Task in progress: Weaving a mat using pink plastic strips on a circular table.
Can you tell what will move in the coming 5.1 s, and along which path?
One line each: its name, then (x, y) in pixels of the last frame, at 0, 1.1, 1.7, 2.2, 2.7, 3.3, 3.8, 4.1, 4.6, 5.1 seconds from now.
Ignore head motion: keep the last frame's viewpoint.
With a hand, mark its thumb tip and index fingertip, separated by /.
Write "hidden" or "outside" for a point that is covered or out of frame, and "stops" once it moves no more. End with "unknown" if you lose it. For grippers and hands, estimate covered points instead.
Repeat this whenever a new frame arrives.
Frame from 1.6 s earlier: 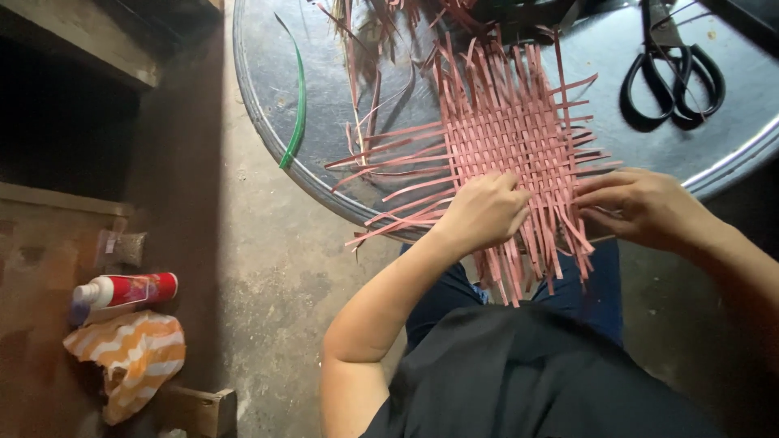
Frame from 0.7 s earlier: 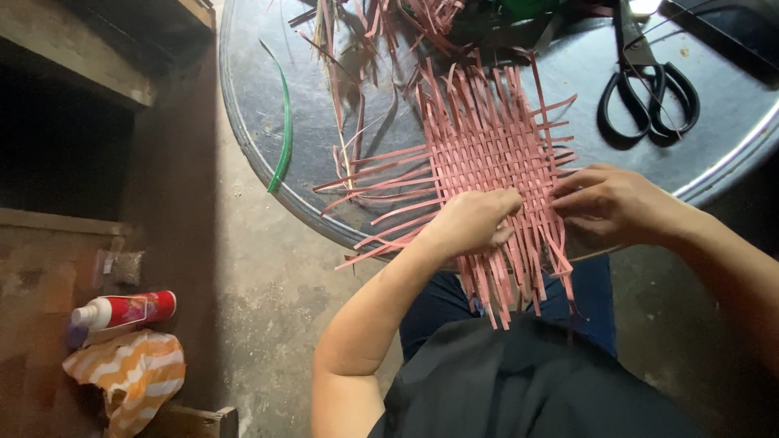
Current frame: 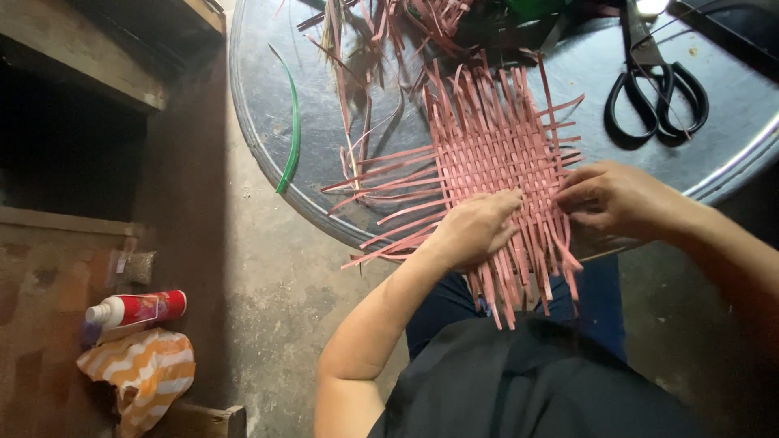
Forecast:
pink woven mat: (502, 185) (501, 196) (502, 190) (496, 189) (495, 190) (504, 193) (499, 194) (498, 197) (536, 196) (521, 201)
long pink plastic strip: hidden hidden hidden (340, 83) (343, 88) (328, 62) (342, 52) (513, 42) (595, 57) (597, 71)
left hand: (517, 227)/(522, 198) (489, 191)/(482, 160) (505, 181)/(489, 140) (362, 114)/(366, 107) (371, 128)/(366, 131) (320, 89)/(321, 83) (336, 85)/(329, 62) (444, 60)/(451, 50) (490, 147)/(513, 127) (539, 188)/(522, 144)
right hand: (572, 220)/(551, 207) (489, 230)/(496, 144) (493, 221)/(501, 128) (501, 191)/(509, 129) (510, 169)/(525, 127) (516, 163)/(534, 125) (515, 163)/(529, 126) (525, 110)/(540, 67) (586, 54)/(590, 44) (547, 90)/(555, 53)

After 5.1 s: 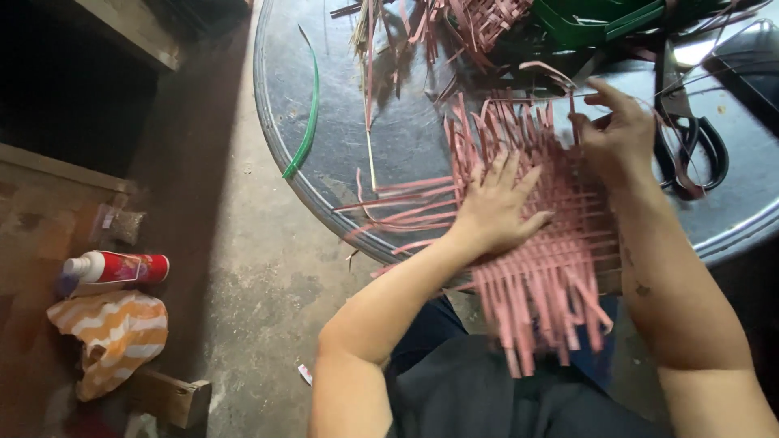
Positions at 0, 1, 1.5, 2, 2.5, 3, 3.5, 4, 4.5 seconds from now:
pink woven mat: (533, 221) (495, 215) (496, 217) (488, 216) (482, 219) (474, 229) (481, 232) (496, 229) (490, 224)
long pink plastic strip: (627, 103) (601, 106) (602, 113) (567, 107) (569, 114) (571, 122) (573, 131) (590, 119) (570, 127)
left hand: (552, 211)/(540, 164) (510, 188)/(502, 163) (505, 188)/(500, 167) (505, 185)/(505, 163) (478, 200)/(457, 168) (469, 202)/(429, 164) (464, 209)/(427, 181) (498, 203)/(484, 181) (523, 193)/(520, 159)
right hand: (573, 114)/(587, 79) (521, 177)/(527, 163) (517, 169)/(519, 153) (514, 163)/(527, 167) (508, 166)/(511, 151) (507, 176)/(493, 168) (507, 169)/(495, 158) (581, 124)/(585, 114) (558, 145)/(560, 143)

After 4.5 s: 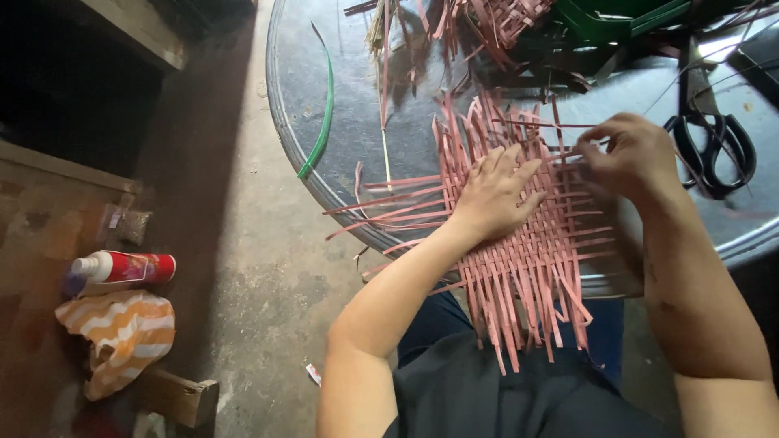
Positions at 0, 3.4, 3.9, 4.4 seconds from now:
pink woven mat: (511, 226) (488, 206) stops
left hand: (543, 195)/(540, 160) (540, 218)/(531, 163) (536, 208)/(529, 155) (539, 208)/(533, 163)

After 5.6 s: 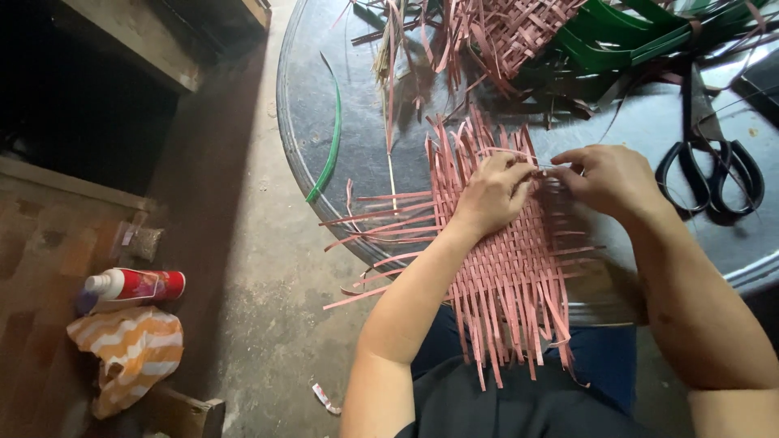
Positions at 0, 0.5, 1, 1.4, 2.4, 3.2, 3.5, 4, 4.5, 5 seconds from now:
long pink plastic strip: (633, 176) (652, 176) (655, 173) (649, 173) (647, 170) (643, 163) stops
left hand: (529, 184)/(533, 170) (526, 184)/(527, 170) (530, 184)/(524, 180) (526, 186)/(521, 181) (524, 187)/(524, 172) (527, 182)/(522, 165) (529, 180)/(523, 163) (523, 181)/(521, 159) (511, 170)/(517, 161) (509, 170)/(507, 155)
right hand: (555, 170)/(556, 163) (552, 162)/(550, 159) (556, 164)/(552, 166) (552, 162)/(557, 162) (552, 159)/(546, 158) stops

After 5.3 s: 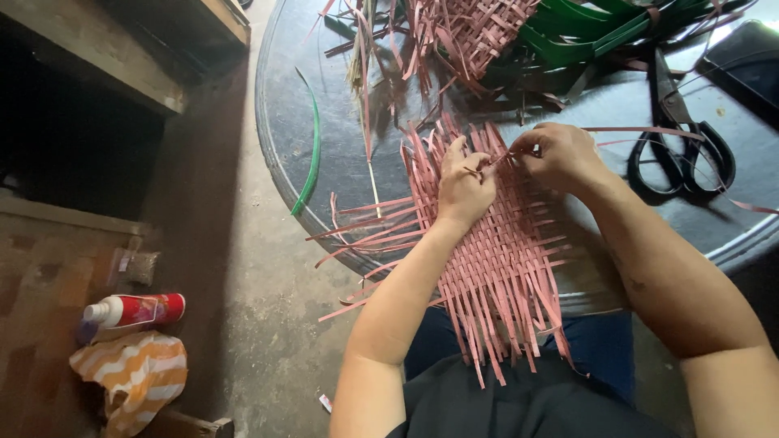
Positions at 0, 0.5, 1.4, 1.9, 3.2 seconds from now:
left hand: (493, 173)/(488, 161) (481, 162)/(495, 139) (495, 137)/(493, 131) (496, 148)/(488, 138) (482, 164)/(498, 150)

